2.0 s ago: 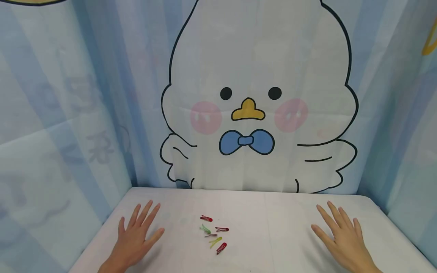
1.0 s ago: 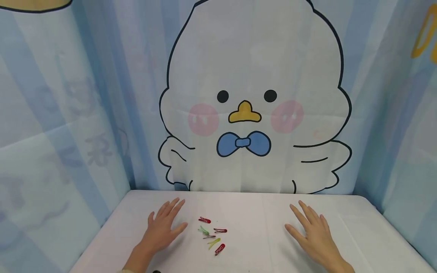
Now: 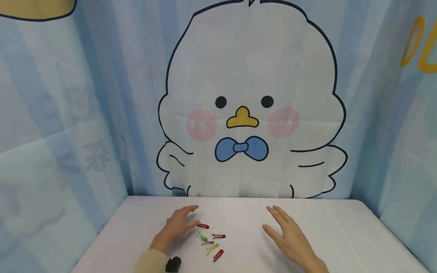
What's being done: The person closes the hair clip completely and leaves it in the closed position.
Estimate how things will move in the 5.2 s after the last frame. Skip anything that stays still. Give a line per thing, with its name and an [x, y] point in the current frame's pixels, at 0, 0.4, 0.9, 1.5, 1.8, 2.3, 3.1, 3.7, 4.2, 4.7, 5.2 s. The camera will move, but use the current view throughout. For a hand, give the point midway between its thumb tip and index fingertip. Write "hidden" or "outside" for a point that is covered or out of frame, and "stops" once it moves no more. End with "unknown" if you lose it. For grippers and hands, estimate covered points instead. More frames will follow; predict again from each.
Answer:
red hair clip: [203, 226] [203, 226] [204, 226] [205, 223] [207, 217] [212, 216] [227, 224] [234, 228] [234, 231] stops
left hand: [201, 213] [203, 216] [202, 223] [203, 222] [205, 218] [210, 217] [225, 223] [231, 227] stops
right hand: [266, 214] [261, 214] [259, 214] [258, 213] [255, 212] [249, 213] [245, 220] [240, 225] [239, 228] stops

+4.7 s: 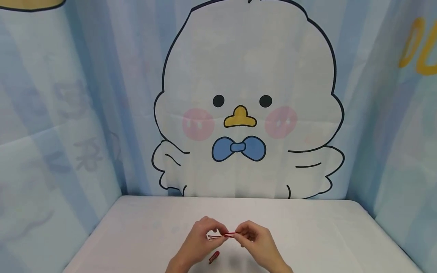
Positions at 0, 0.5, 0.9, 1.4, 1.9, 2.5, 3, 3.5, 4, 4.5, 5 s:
red hair clip: [231, 234] [232, 234] [232, 235] [233, 232] [234, 231] [235, 227] [241, 223] [248, 219] [255, 216] [259, 218] [262, 223]
left hand: [229, 232] [229, 232] [229, 232] [231, 231] [230, 230] [227, 226] [216, 224] [203, 220] [194, 220] [191, 222] [194, 226]
right hand: [236, 232] [237, 231] [237, 232] [238, 229] [236, 231] [239, 228] [245, 224] [252, 219] [258, 217] [263, 218] [265, 222]

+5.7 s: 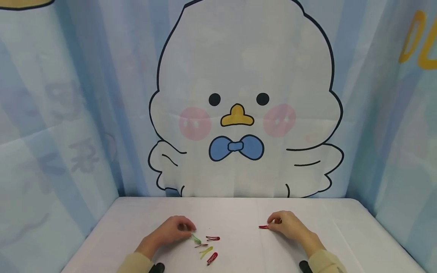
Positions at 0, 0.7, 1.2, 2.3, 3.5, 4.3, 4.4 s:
green hair clip: [196, 240] [197, 236] [193, 227] [197, 227] [215, 228] [229, 232] [230, 233]
left hand: [195, 231] [193, 232] [190, 226] [194, 222] [211, 223] [225, 227] [226, 228]
right hand: [268, 224] [272, 221] [272, 218] [264, 215] [245, 224] [235, 230] [236, 231]

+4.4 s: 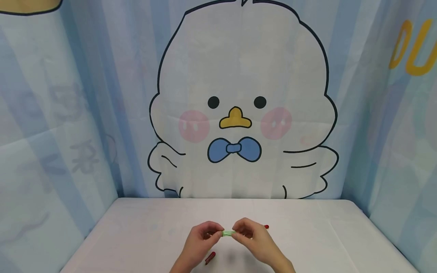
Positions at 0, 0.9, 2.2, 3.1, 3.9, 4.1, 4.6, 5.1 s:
green hair clip: [228, 233] [229, 232] [230, 231] [230, 232] [240, 226] [246, 224] [257, 222] [262, 224]
left hand: [224, 228] [226, 230] [225, 229] [225, 229] [211, 223] [205, 224] [194, 225] [191, 227]
right hand: [233, 231] [234, 229] [232, 231] [233, 232] [244, 226] [249, 224] [260, 223] [265, 224]

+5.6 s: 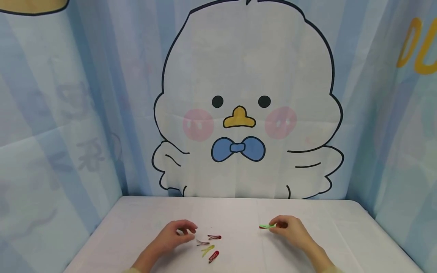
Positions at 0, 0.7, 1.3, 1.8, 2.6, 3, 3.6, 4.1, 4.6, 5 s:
green hair clip: [268, 226] [267, 234] stops
dark red hair clip: [203, 243] [203, 243] [203, 243] [203, 244] [203, 241] [204, 232] [208, 226] [212, 226] [218, 225] [225, 226]
left hand: [197, 231] [199, 237] [200, 239] [200, 240] [199, 237] [201, 229] [206, 224] [209, 222] [213, 220] [220, 222]
right hand: [270, 226] [271, 232] [271, 232] [271, 231] [273, 228] [275, 222] [272, 216] [265, 214] [257, 218] [249, 223]

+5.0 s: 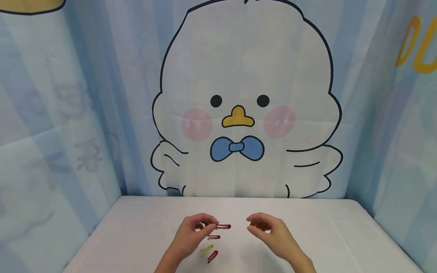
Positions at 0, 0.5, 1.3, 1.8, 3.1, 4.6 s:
dark red hair clip: [223, 226] [225, 231] [231, 234] [232, 231] [229, 230] [260, 225]
left hand: [219, 222] [219, 226] [227, 228] [230, 227] [225, 226] [200, 228]
right hand: [248, 223] [239, 229] [236, 232] [239, 230] [231, 231] [262, 227]

